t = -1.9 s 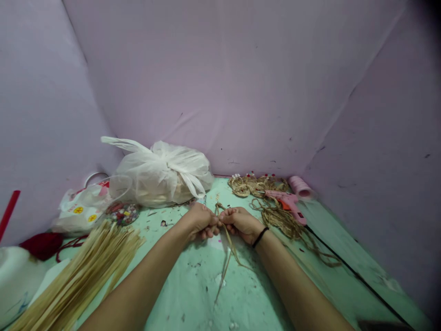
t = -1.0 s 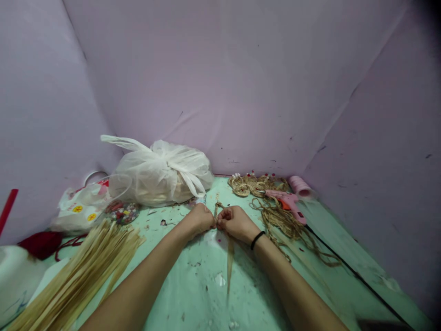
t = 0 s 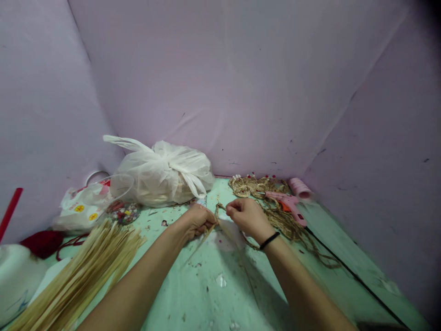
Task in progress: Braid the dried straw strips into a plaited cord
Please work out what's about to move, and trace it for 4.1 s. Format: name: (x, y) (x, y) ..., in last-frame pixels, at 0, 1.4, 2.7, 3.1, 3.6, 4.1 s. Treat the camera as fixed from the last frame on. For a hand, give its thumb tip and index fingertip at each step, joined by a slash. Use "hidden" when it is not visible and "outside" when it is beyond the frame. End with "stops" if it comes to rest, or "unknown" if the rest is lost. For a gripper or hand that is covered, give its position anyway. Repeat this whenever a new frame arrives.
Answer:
straw braid with loose ends: (217, 221) (219, 211) (217, 223) stops
right hand: (224, 215)/(224, 219) (219, 225)/(222, 226) (225, 228)/(222, 233) (222, 225)/(221, 228) stops

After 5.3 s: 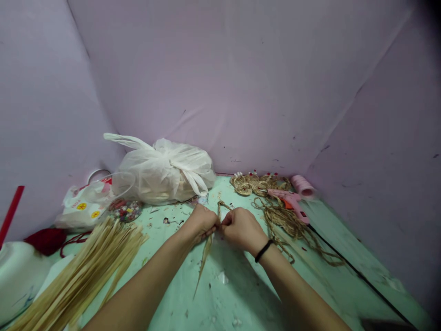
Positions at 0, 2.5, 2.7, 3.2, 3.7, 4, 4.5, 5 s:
wide dried straw strip: hidden (221, 268) (261, 260) (245, 254) (242, 258) (240, 255) (245, 260) (249, 256)
right hand: (224, 229)/(222, 232) (211, 228)/(210, 224) (230, 222)/(229, 217) (230, 221)/(228, 220) (225, 226)/(220, 227) (225, 229)/(221, 225) (224, 230)/(225, 220) (222, 229)/(221, 233)

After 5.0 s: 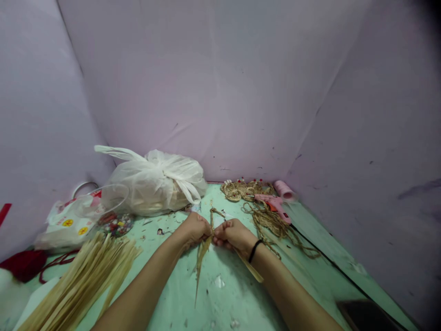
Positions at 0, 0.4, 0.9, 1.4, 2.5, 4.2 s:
straw braid with loose ends: (212, 230) (210, 229) (211, 218) (212, 226) (213, 229) (214, 217)
wide dried straw strip: (242, 258) (233, 258) (236, 261) (239, 258) (193, 252) hidden
left hand: (211, 233)/(209, 235) (207, 235)/(208, 238) (215, 247)/(215, 244) (213, 231)/(216, 233) (212, 231)/(214, 233) (211, 226)/(211, 230)

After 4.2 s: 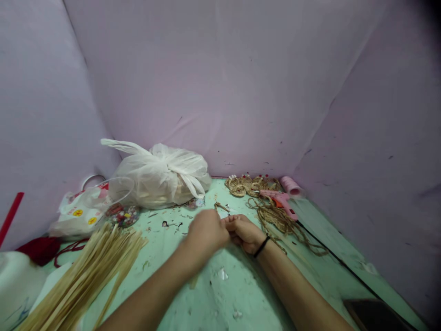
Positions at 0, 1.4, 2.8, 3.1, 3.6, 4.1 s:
straw braid with loose ends: (218, 211) (217, 226) (217, 215) (217, 227) stops
left hand: (215, 220)/(215, 224) (217, 229)/(214, 230) unknown
right hand: (221, 231)/(222, 229) (223, 224)/(226, 230) (221, 232)/(223, 232) (220, 229)/(223, 231) (222, 234)/(221, 236) (221, 239)/(220, 244)

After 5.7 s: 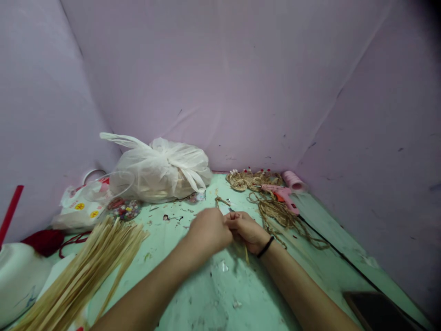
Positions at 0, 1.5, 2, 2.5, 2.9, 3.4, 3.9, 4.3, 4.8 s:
straw braid with loose ends: (218, 205) (217, 224) stops
thin dried straw strip: hidden hidden hidden hidden hidden (161, 240) (189, 245) (190, 251) (200, 267)

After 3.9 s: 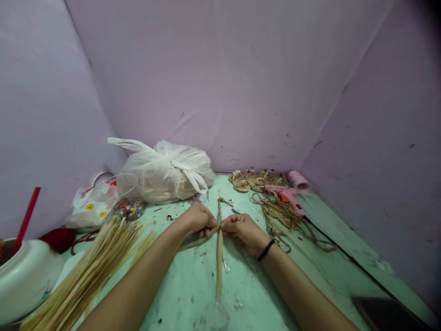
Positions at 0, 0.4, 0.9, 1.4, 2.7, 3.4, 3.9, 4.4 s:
straw braid with loose ends: (220, 225) (219, 225) (221, 224) (223, 224) (221, 225) (220, 226) (218, 221) (218, 212)
thin dried straw strip: (192, 245) (193, 250) (202, 266) (227, 267) hidden hidden hidden hidden
left hand: (217, 223)/(216, 228) (217, 230)/(217, 232) (221, 228)/(219, 229) (224, 228)/(222, 231) (219, 229)/(217, 230) (219, 228)/(217, 230) (217, 238)/(216, 238) unknown
right hand: (223, 228)/(221, 229) (222, 228)/(221, 229) (224, 227)/(224, 227) (224, 226)/(227, 228) (226, 236)/(223, 242) (222, 230)/(223, 233) stops

